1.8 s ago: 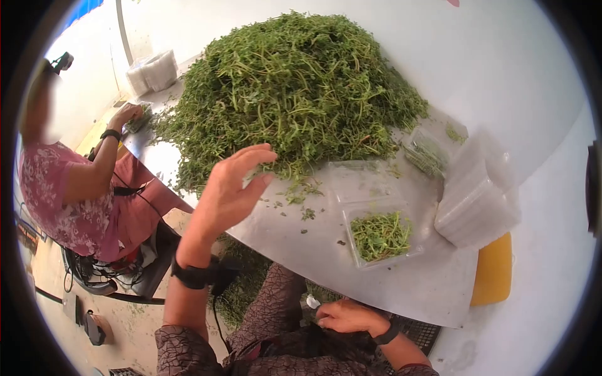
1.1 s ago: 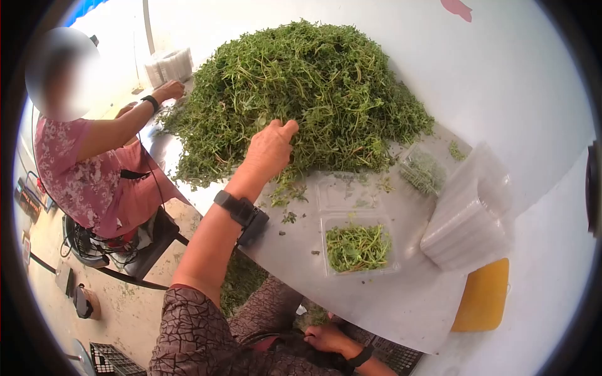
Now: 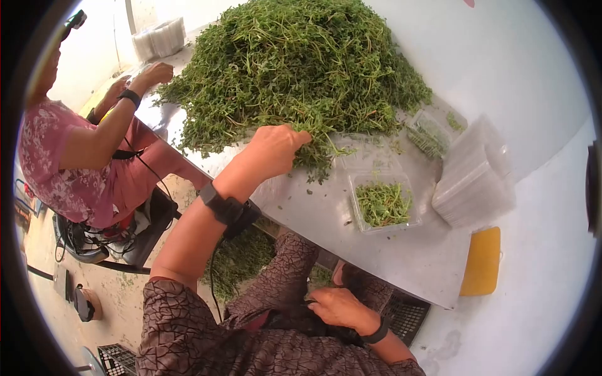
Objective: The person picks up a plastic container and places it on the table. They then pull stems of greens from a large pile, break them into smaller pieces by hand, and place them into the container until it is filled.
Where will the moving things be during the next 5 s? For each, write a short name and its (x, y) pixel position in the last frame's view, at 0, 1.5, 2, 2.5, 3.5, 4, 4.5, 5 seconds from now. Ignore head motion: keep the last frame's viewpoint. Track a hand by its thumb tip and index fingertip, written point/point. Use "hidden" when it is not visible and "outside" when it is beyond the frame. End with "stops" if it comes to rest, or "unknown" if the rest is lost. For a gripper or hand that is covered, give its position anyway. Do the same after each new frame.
bunch of leafy greens: (315, 149) (312, 135) (323, 146) (324, 148) (333, 129) (312, 126) (303, 143) (303, 143)
thin forked green stem: hidden hidden hidden hidden (346, 192) (370, 185) (395, 191) (393, 237)
left hand: (288, 151)/(305, 132) (296, 114)/(300, 116) (309, 142)/(314, 128) (306, 133)/(313, 130) (311, 132)/(315, 137) (291, 124)/(296, 115) (340, 206)/(350, 195) (349, 256)/(349, 252)
right hand: (311, 307)/(317, 302) (256, 262)/(254, 233) (263, 246)/(260, 240) (260, 259)/(255, 245) (330, 194)/(326, 184) (374, 201)/(361, 200) (395, 210)/(383, 208) (394, 250)/(385, 248)

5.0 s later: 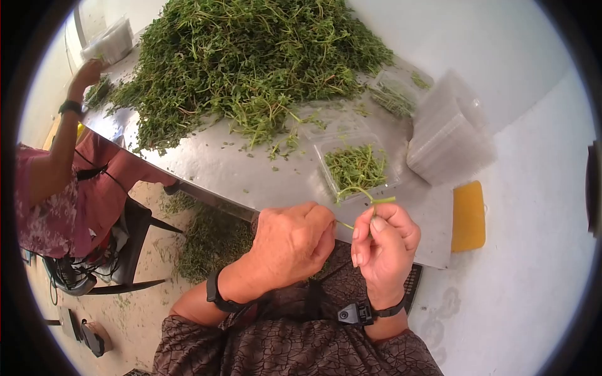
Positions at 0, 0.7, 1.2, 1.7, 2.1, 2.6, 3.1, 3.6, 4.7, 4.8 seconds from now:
thin forked green stem: (371, 204) (360, 213) (332, 239) (351, 224) (370, 196) hidden hidden hidden hidden hidden
left hand: (327, 232)/(325, 228) (333, 213)/(343, 217) (326, 241)/(336, 251) (342, 230)/(349, 229) (354, 214)/(359, 206) (333, 198)/(342, 180) (334, 207)/(342, 189) (304, 186)/(310, 173) (279, 150)/(294, 134) (298, 164)/(316, 148)
right hand: (375, 219)/(364, 218) (370, 228)/(360, 226) (374, 224)/(372, 219) (348, 233)/(346, 209) (370, 204)/(370, 191) (372, 177)/(374, 154) (355, 184)/(357, 167) (339, 174)/(345, 156) (356, 170)/(361, 151) (360, 170)/(366, 150)

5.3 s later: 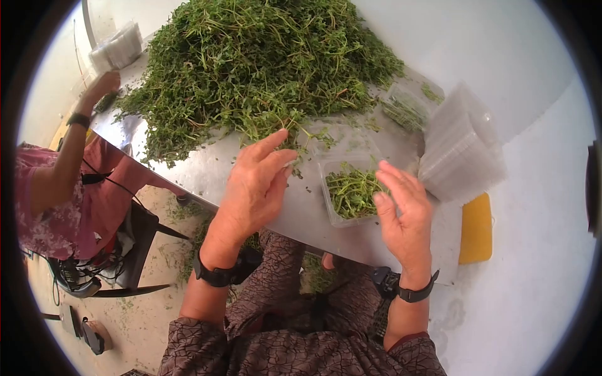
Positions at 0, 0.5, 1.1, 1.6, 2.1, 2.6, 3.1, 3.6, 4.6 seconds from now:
long leafy green sprig: hidden (272, 137) (297, 109) (353, 131) (391, 168) (369, 160) (366, 167) (367, 177) hidden
left hand: (280, 173)/(294, 155) (271, 169)/(279, 147) (269, 149)/(287, 135) (302, 177)/(329, 158) (348, 198)/(370, 188) (340, 190)/(356, 180) (340, 203)/(353, 189) (342, 215)/(353, 196) (295, 184)/(301, 166)
right hand: (378, 194)/(383, 174) (348, 201)/(353, 190) (366, 198)/(371, 178) (371, 193)/(375, 170) (388, 195)/(378, 183) (408, 188)/(404, 183) (396, 189)/(396, 182) (402, 193)/(401, 184) (372, 194)/(379, 173)

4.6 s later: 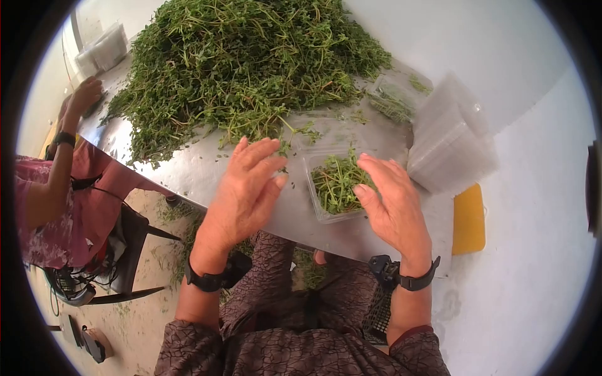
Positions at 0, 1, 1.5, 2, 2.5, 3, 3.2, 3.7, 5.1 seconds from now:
small leafy green sprig: hidden hidden (252, 123) (267, 139) (327, 170) (320, 169) (319, 175) (312, 163) (355, 200)
left hand: (279, 180)/(285, 162) (257, 158)/(269, 135) (239, 126)/(246, 112) (233, 126)/(255, 104) (299, 162)/(324, 137) (294, 167)/(313, 142) (297, 172)/(312, 152) (295, 165)/(310, 140) (346, 206)/(350, 198)
right hand: (359, 188)/(366, 166) (330, 203)/(332, 183) (351, 194)/(353, 173) (353, 194)/(359, 170) (345, 196)/(361, 157) (373, 177)/(372, 169) (385, 172)/(382, 166) (401, 171)/(394, 164) (364, 200)/(364, 187)

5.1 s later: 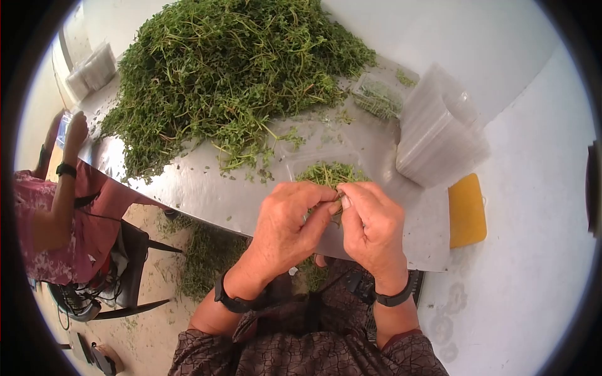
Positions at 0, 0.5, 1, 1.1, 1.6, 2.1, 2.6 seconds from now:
small leafy green sprig: (337, 201) (295, 171) hidden hidden hidden hidden hidden
left hand: (329, 207)/(331, 199) (294, 179)/(302, 177) (287, 183)/(296, 168) (298, 190)/(306, 173) (304, 197)/(308, 175) (232, 165)/(239, 154) (223, 141)/(225, 140)
right hand: (347, 200)/(345, 187) (404, 172)/(397, 166) (379, 185)/(377, 170) (374, 188)/(373, 172) (345, 201)/(349, 180) (355, 207)/(360, 191) (363, 206)/(365, 194)

